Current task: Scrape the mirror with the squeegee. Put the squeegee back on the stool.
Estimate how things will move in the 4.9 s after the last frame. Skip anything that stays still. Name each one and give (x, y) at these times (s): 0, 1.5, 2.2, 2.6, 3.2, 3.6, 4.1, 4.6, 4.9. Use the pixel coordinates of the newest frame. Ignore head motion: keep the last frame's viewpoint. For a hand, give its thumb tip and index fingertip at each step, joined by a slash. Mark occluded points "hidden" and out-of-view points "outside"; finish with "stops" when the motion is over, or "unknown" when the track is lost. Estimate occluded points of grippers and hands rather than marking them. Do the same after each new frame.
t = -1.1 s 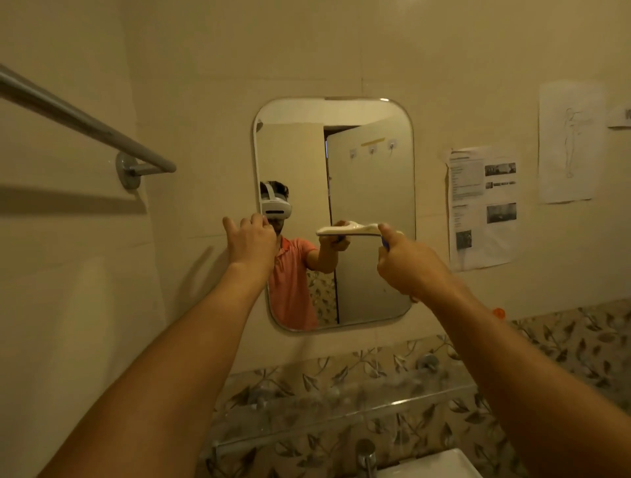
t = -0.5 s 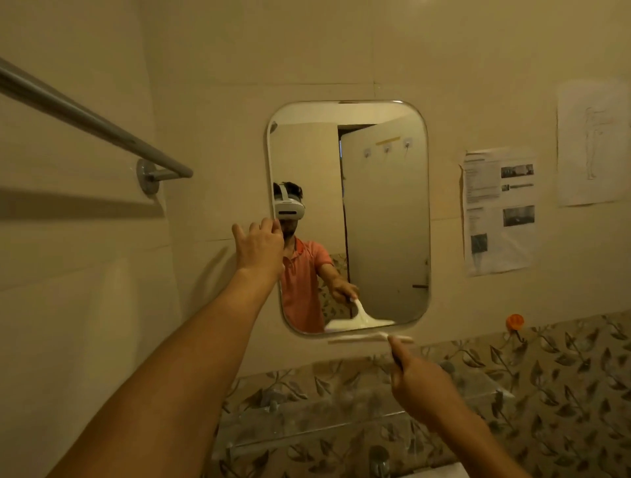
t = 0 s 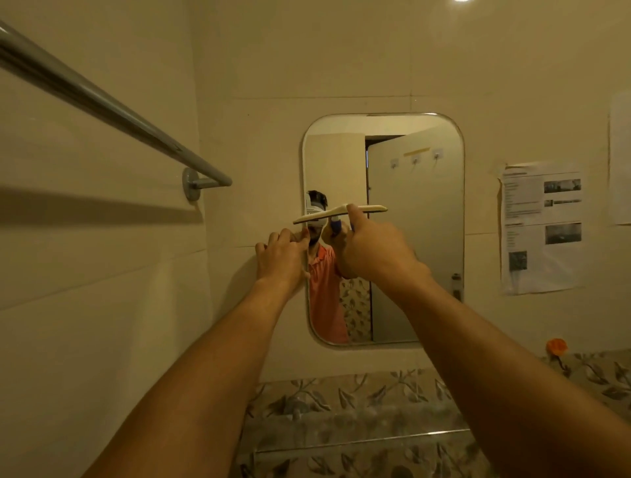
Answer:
white squeegee with blue handle: (341, 214) (361, 336) (409, 386) (437, 360) (473, 302) (465, 273) (540, 279) outside outside
left hand: (309, 270)/(306, 232) (309, 256)/(302, 220) (317, 257)/(302, 218) (349, 269)/(323, 238) (462, 306)/(436, 334) (459, 276)/(466, 291) (542, 283)/(542, 295) outside outside
right hand: (350, 232)/(347, 205) (368, 369)/(365, 319) (419, 408)/(411, 367) (443, 372)/(435, 341) (479, 312)/(481, 320) (465, 272)/(456, 286) (545, 287)/(536, 299) outside outside

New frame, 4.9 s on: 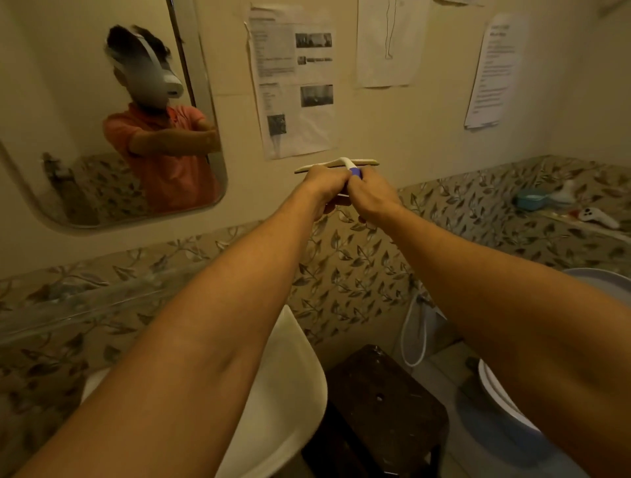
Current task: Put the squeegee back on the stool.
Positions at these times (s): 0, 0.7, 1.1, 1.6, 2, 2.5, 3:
white squeegee with blue handle: (350, 166) (373, 254) (372, 304) (375, 349) (374, 369) (370, 380) (370, 381)
left hand: (352, 179)/(355, 183) (376, 266)/(378, 272) (376, 319)/(379, 325) (382, 365)/(386, 369) (381, 386)/(383, 390) (377, 396)/(379, 401) (377, 396)/(381, 402)
right hand: (353, 175)/(354, 176) (379, 267)/(380, 267) (379, 322)/(382, 319) (386, 370)/(387, 364) (385, 391)/(385, 383) (382, 402)/(382, 392) (381, 402)/(384, 390)

